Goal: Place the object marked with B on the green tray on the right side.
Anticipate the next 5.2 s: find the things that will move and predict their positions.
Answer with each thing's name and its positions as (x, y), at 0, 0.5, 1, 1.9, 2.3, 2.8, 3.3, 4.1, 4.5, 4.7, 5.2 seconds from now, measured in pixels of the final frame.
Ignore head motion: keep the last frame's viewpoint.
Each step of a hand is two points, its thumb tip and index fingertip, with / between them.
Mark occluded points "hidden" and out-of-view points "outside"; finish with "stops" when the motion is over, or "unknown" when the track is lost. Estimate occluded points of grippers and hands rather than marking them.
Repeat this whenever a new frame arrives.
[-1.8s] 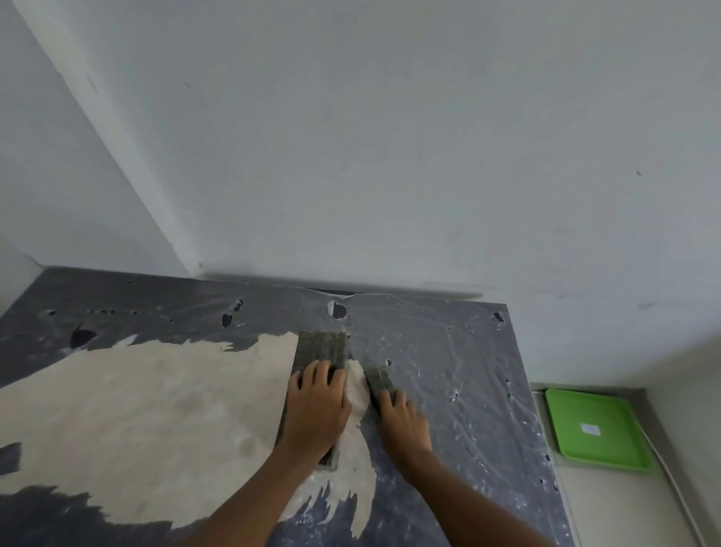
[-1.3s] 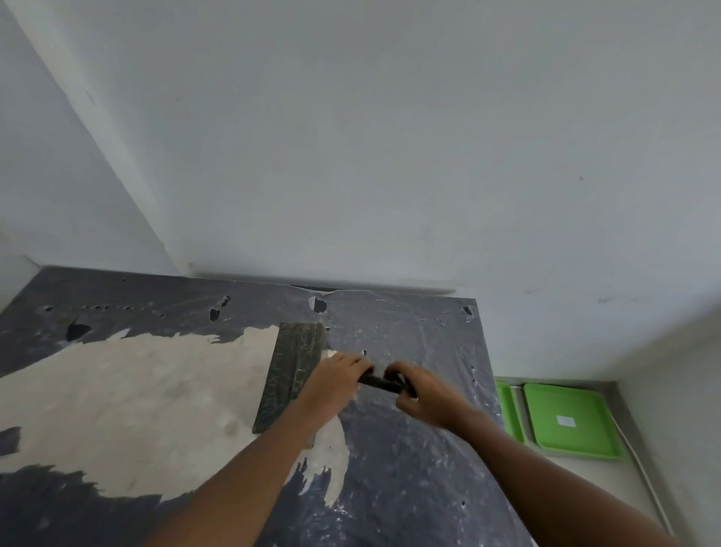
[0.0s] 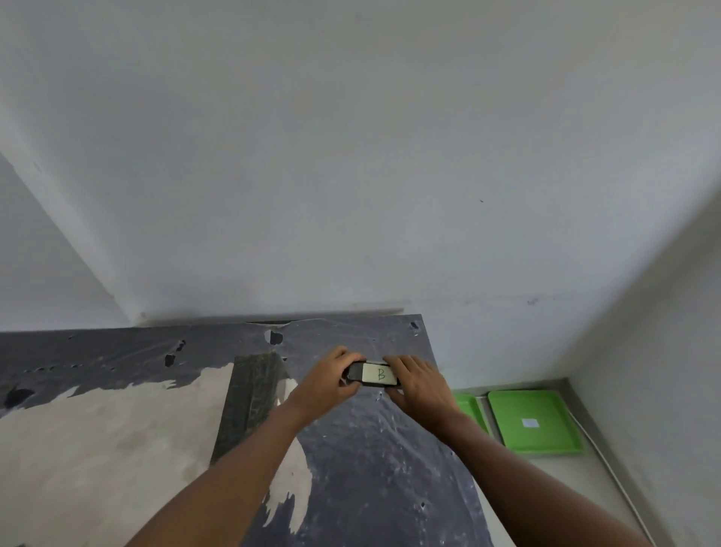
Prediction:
small flat black package labeled B: (376, 374) (520, 408) (619, 408) (589, 395) (551, 426) (543, 440) (532, 413) stops
left hand: (360, 382)/(366, 361) (510, 424)/(502, 390) (586, 417)/(573, 388) (561, 404)/(552, 386) (529, 433)/(522, 417) (522, 442)/(517, 426) (510, 428)/(506, 414) (508, 430)/(504, 417) (513, 425)/(509, 410) (516, 425)/(513, 409) (546, 382)/(543, 364)
right hand: (387, 390)/(386, 364) (542, 421)/(528, 395) (640, 417)/(624, 393) (603, 397)/(590, 383) (560, 430)/(552, 418) (552, 443)/(544, 432) (541, 416)/(533, 406) (538, 412)/(531, 399) (543, 418)/(539, 402) (543, 423)/(540, 407) (579, 375)/(577, 355)

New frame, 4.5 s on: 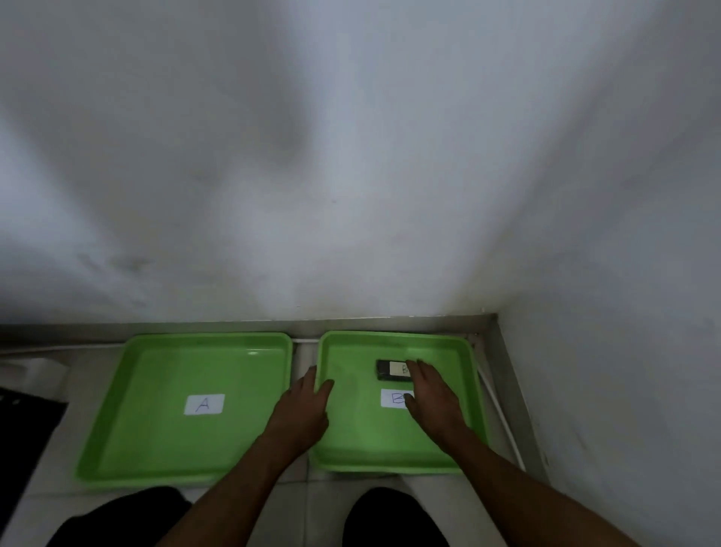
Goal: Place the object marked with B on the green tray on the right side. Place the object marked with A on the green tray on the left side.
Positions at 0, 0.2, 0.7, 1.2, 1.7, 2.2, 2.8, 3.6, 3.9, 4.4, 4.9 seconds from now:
left hand: (317, 410)/(328, 373) (302, 419)/(317, 375) (78, 296)/(163, 192) unknown
right hand: (409, 396)/(412, 359) (389, 412)/(395, 373) (369, 271)/(397, 163) unknown

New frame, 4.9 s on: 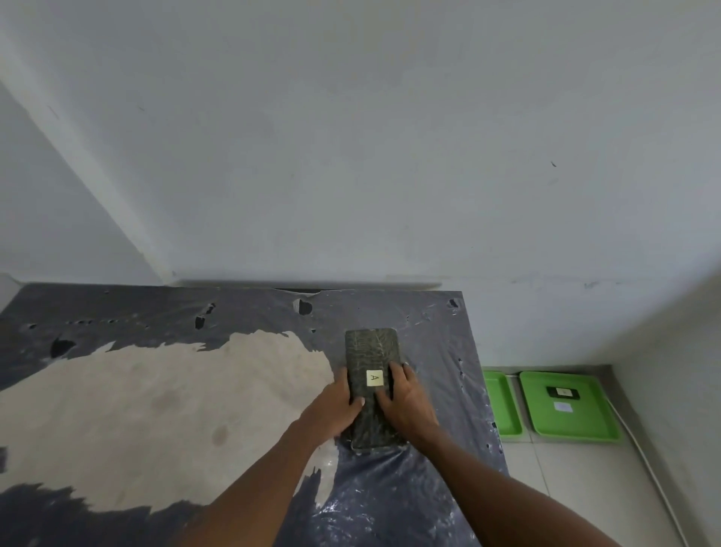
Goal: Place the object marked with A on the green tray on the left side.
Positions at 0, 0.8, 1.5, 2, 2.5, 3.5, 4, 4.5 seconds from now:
large black plastic-wrapped box labeled A: (375, 388) (386, 393) (399, 396) (445, 406) (522, 444) (558, 424) (498, 403) (477, 396)
left hand: (363, 393)/(353, 369) (357, 417)/(371, 365) (389, 434)/(387, 362) (462, 460)/(444, 378) (560, 526)/(535, 423) (598, 458)/(585, 395) (515, 432)/(513, 391) (489, 420)/(488, 383)
right hand: (379, 386)/(392, 364) (422, 437)/(390, 372) (437, 426)/(431, 368) (508, 451)/(506, 383) (639, 492)/(628, 441) (674, 433)/(661, 400) (560, 423)/(558, 404) (526, 422)/(524, 403)

